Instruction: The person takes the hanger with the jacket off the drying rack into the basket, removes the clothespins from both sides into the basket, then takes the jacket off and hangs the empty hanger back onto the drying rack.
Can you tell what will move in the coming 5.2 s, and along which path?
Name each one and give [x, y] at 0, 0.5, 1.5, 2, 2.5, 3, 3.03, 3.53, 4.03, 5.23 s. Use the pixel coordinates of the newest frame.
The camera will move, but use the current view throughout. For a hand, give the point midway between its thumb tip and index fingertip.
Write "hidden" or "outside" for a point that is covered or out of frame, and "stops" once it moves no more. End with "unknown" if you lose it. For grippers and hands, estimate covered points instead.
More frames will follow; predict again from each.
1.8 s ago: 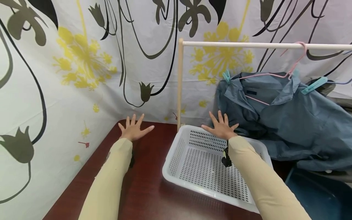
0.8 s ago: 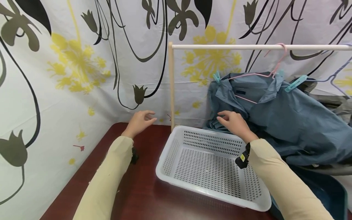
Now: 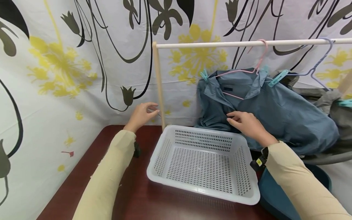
pink hanger: [255, 71] [255, 71] [255, 71] [255, 71] [255, 71] [255, 71] [255, 71] [255, 71] [255, 70] [270, 54]
teal clothespin: [278, 78] [278, 78] [278, 78] [278, 78] [278, 78] [278, 78] [278, 78] [278, 78] [278, 77] [298, 64]
teal clothespin: [205, 75] [205, 75] [205, 75] [205, 75] [205, 75] [205, 75] [205, 75] [205, 75] [204, 74] [205, 59]
left hand: [162, 109] [161, 102] [159, 88] [162, 88] unknown
right hand: [230, 117] [241, 116] [269, 105] [289, 100] [314, 98] [320, 101] [320, 101] [322, 106] [322, 105] [341, 97]

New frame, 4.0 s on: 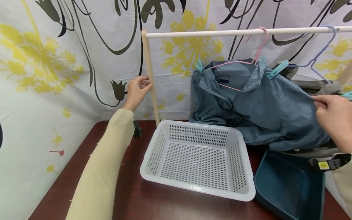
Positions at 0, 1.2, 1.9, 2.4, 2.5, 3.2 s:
blue-gray jacket: [261, 106] [264, 98] [254, 96] [239, 97] [235, 97] hidden
pink hanger: [254, 62] [271, 44] [261, 47] [246, 48] [242, 50] hidden
teal clothespin: [278, 69] [300, 56] [295, 57] [279, 60] [274, 61] hidden
teal clothespin: [199, 66] [200, 49] [182, 56] [164, 54] [161, 55] hidden
right hand: [322, 98] [343, 90] [332, 88] [313, 93] [308, 94] unknown

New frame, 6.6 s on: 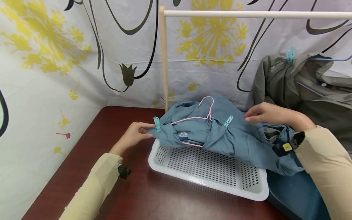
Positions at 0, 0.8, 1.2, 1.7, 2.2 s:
teal clothespin: [228, 122] [226, 124] [226, 125] [231, 121] [243, 120]
right hand: [248, 119] [230, 120] [232, 120] [237, 115] [249, 113]

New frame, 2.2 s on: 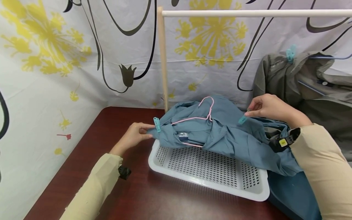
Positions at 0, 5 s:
teal clothespin: [243, 120] [286, 178]

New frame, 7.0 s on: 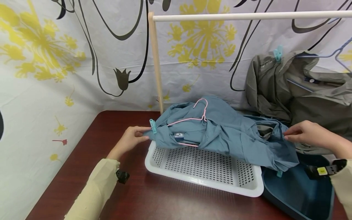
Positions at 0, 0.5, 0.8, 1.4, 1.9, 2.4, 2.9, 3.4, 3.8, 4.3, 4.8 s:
blue-gray jacket: [220, 130] [220, 130] [218, 130] [218, 131] [218, 132] [215, 133] [208, 139] [228, 115] [227, 118] [224, 120] [224, 120]
right hand: [288, 136] [268, 124] [255, 119] [231, 115] [214, 115] [201, 116] [187, 115] [176, 119] [166, 121] [158, 123] [157, 123]

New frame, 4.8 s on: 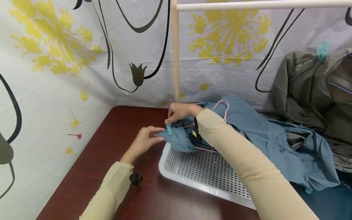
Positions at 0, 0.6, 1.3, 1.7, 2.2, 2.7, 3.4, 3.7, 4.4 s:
blue-gray jacket: [249, 125] [249, 124] [250, 126] [251, 124] [255, 119] [225, 138] [241, 138] stops
teal clothespin: [169, 128] [170, 128] [170, 125] [173, 122] [186, 118] [198, 116] [224, 115] [233, 118] [256, 122]
right hand: [174, 124] [172, 123] [173, 119] [177, 116] [189, 114] [202, 112] [229, 112] [239, 113] [263, 117]

